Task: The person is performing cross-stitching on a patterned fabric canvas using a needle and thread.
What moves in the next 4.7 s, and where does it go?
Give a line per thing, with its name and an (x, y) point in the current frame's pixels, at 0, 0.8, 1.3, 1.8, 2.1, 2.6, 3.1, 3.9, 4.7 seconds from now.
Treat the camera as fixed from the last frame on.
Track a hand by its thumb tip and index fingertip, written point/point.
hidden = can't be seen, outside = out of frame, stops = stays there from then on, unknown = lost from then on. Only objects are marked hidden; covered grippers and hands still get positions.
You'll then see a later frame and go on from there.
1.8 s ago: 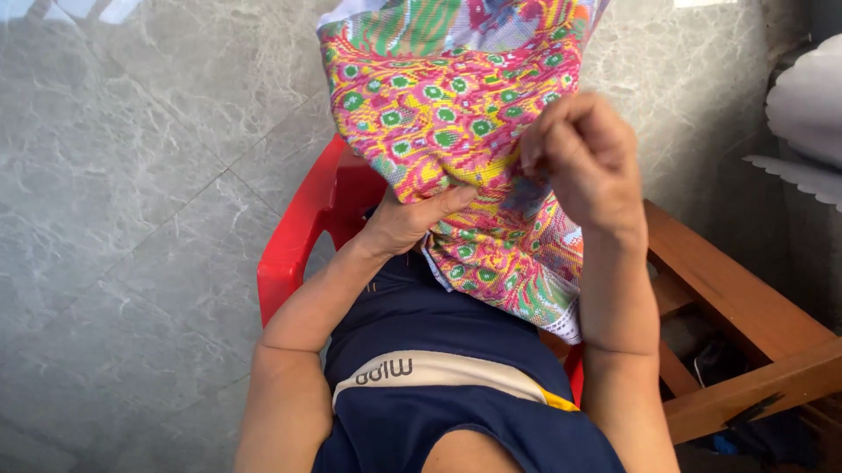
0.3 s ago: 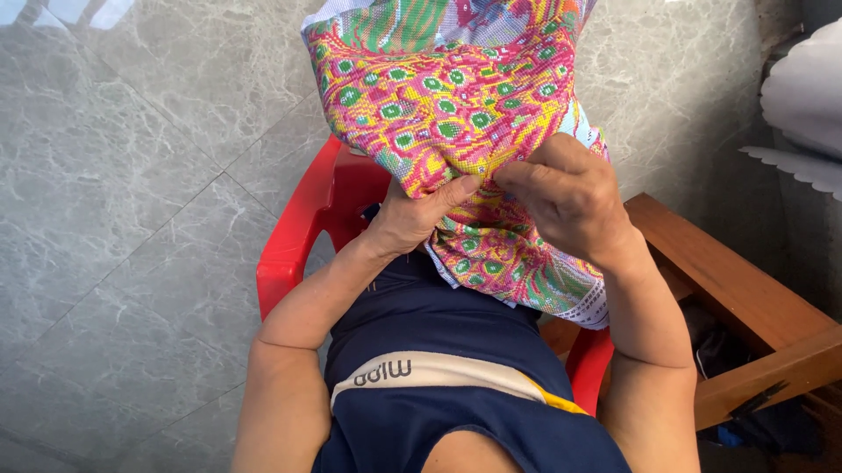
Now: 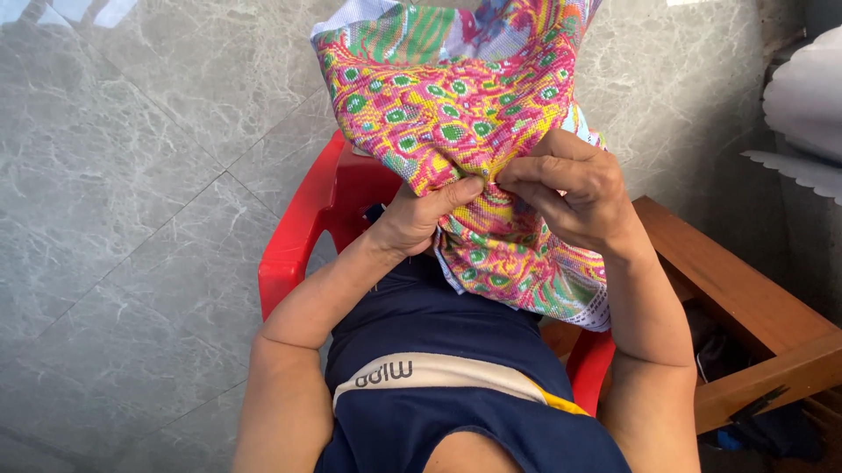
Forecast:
colorful cross-stitch fabric: (470, 145) (468, 154) (468, 151) (484, 157) (480, 155) (466, 155) stops
needle with pink thread: (492, 183) (497, 194) (468, 197) (435, 274) (510, 254) (494, 201) (497, 200) (490, 194) (474, 198)
left hand: (481, 183)/(483, 140) (480, 208)/(484, 165) (490, 216)/(489, 169) (477, 200)/(482, 163) (472, 196)/(477, 157) (477, 201)/(485, 167) (474, 207)/(484, 176) (476, 189)/(480, 151) (487, 218)/(490, 170)
right hand: (504, 174)/(501, 182) (516, 190)/(504, 195) (484, 202)/(476, 191) (427, 322)/(411, 307) (532, 267)/(506, 273) (518, 193)/(501, 195) (521, 195)/(502, 198) (506, 185)/(497, 190) (501, 197)/(489, 188)

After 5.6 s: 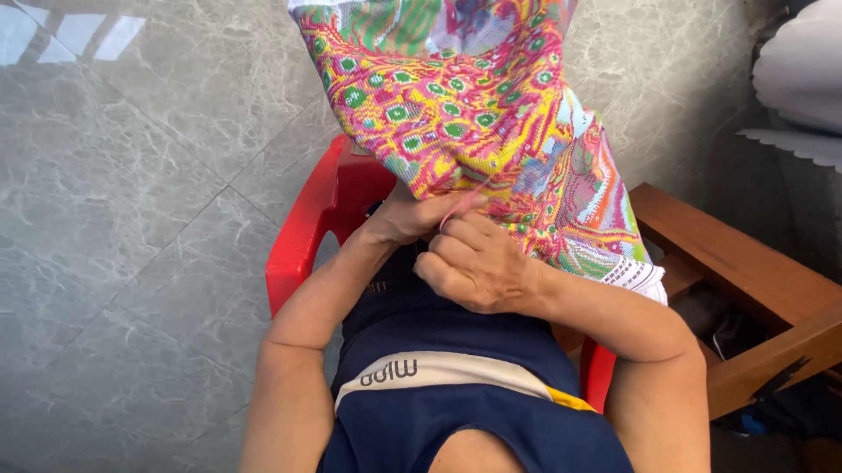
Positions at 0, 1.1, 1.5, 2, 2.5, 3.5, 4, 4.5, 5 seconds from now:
needle with pink thread: (443, 226) (398, 240) (582, 117) (535, 114) (496, 172) (491, 170) (485, 172) (493, 168) (494, 178)
left hand: (479, 200)/(483, 180) (478, 189)/(475, 167) (479, 179)/(472, 139) (478, 157)/(440, 127) (476, 174)/(477, 136) (469, 174)/(473, 140) (472, 192)/(437, 156) (476, 170)/(472, 132) (481, 176)/(488, 143)
right hand: (425, 272)/(420, 266) (384, 292)/(364, 271) (605, 94)/(603, 95) (524, 117)/(544, 98) (526, 158)/(507, 162) (524, 169)/(497, 168) (505, 170)/(495, 169) (513, 154)/(500, 161) (511, 167)/(497, 176)

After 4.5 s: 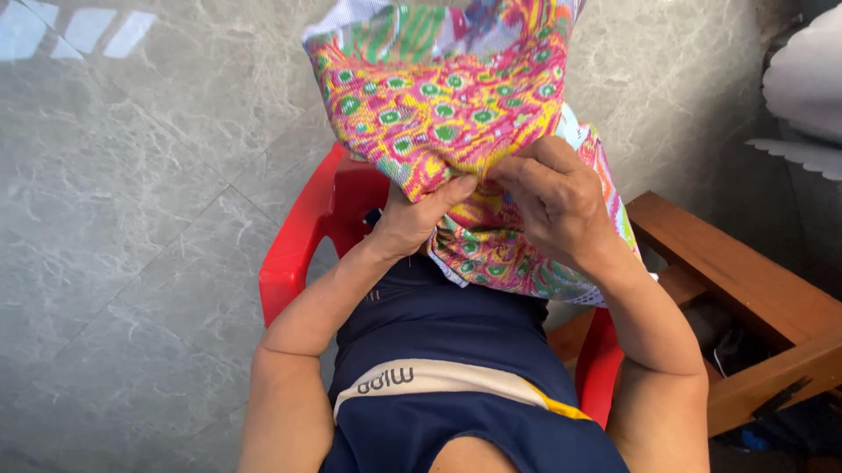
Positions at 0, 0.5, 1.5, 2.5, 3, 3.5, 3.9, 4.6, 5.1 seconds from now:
colorful cross-stitch fabric: (467, 137) (465, 142) (468, 146) (483, 181) (480, 183) (459, 175) (457, 174) (444, 169) (470, 180)
needle with pink thread: (484, 179) (484, 190) (483, 194) (451, 249) (421, 294) (464, 217) (457, 212) (440, 210) hidden
left hand: (468, 180)/(465, 141) (473, 186)/(481, 153) (475, 199)/(487, 167) (455, 219)/(460, 189) (453, 223)/(454, 187) (447, 212)/(446, 177) (445, 212)/(443, 179) (443, 226)/(426, 197) (340, 207)/(330, 192)
right hand: (504, 166)/(491, 172) (502, 179)/(487, 188) (500, 187)/(489, 192) (433, 287)/(426, 283) (405, 364)/(394, 350) (486, 217)/(476, 216) (474, 210)/(466, 210) (454, 205)/(456, 201) (442, 287)/(452, 242)

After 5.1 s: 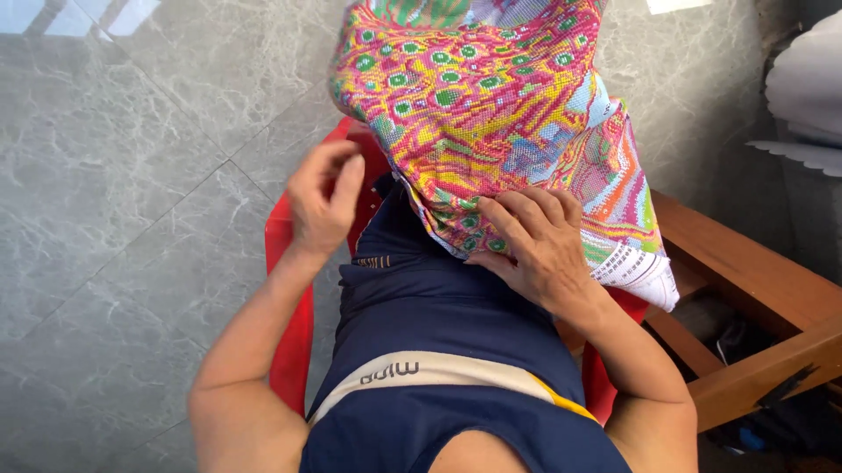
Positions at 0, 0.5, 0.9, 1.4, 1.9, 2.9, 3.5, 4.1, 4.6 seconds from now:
colorful cross-stitch fabric: (503, 137) (525, 149) (513, 191) (524, 263) (532, 219) (530, 228) (545, 216) (553, 226) (561, 229)
needle with pink thread: hidden hidden hidden (496, 339) (496, 339) (717, 400) (758, 356) (623, 277) (619, 275)
left hand: (367, 160)/(356, 146) (457, 175)/(462, 163) (482, 244)/(490, 224) (491, 330)/(501, 315) (554, 279)/(584, 249) (576, 266)/(587, 228) (611, 249)/(609, 185) (599, 268)/(600, 215) (612, 269)/(612, 224)
right hand: (465, 251)/(482, 199) (488, 251)/(492, 211) (541, 314)/(534, 284) (641, 299)/(607, 246) (693, 225)/(707, 212) (800, 428)/(796, 433) (816, 366)/(820, 366) (632, 279)/(634, 277) (630, 278)/(633, 276)

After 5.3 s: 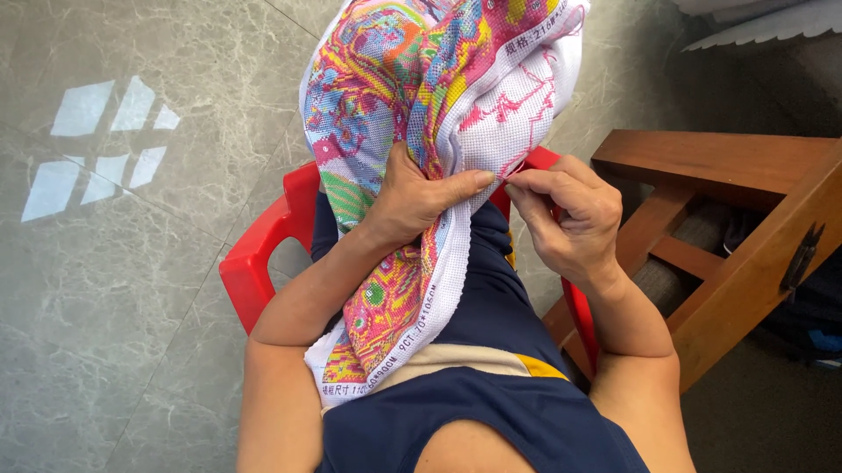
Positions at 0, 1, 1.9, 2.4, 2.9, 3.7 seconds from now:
needle with pink thread: (503, 180) (505, 179) (498, 176) (524, 168) (515, 171) (513, 224)
left hand: (493, 172)/(478, 139) (484, 172)/(468, 135) (491, 189)/(479, 171) (495, 173)/(487, 153) (492, 173)/(485, 145) (478, 171)/(466, 146)
right hand: (508, 184)/(511, 180) (510, 183)/(511, 181) (509, 174)/(507, 163) (560, 142)/(566, 150) (529, 173)/(519, 178) (528, 243)/(520, 249)

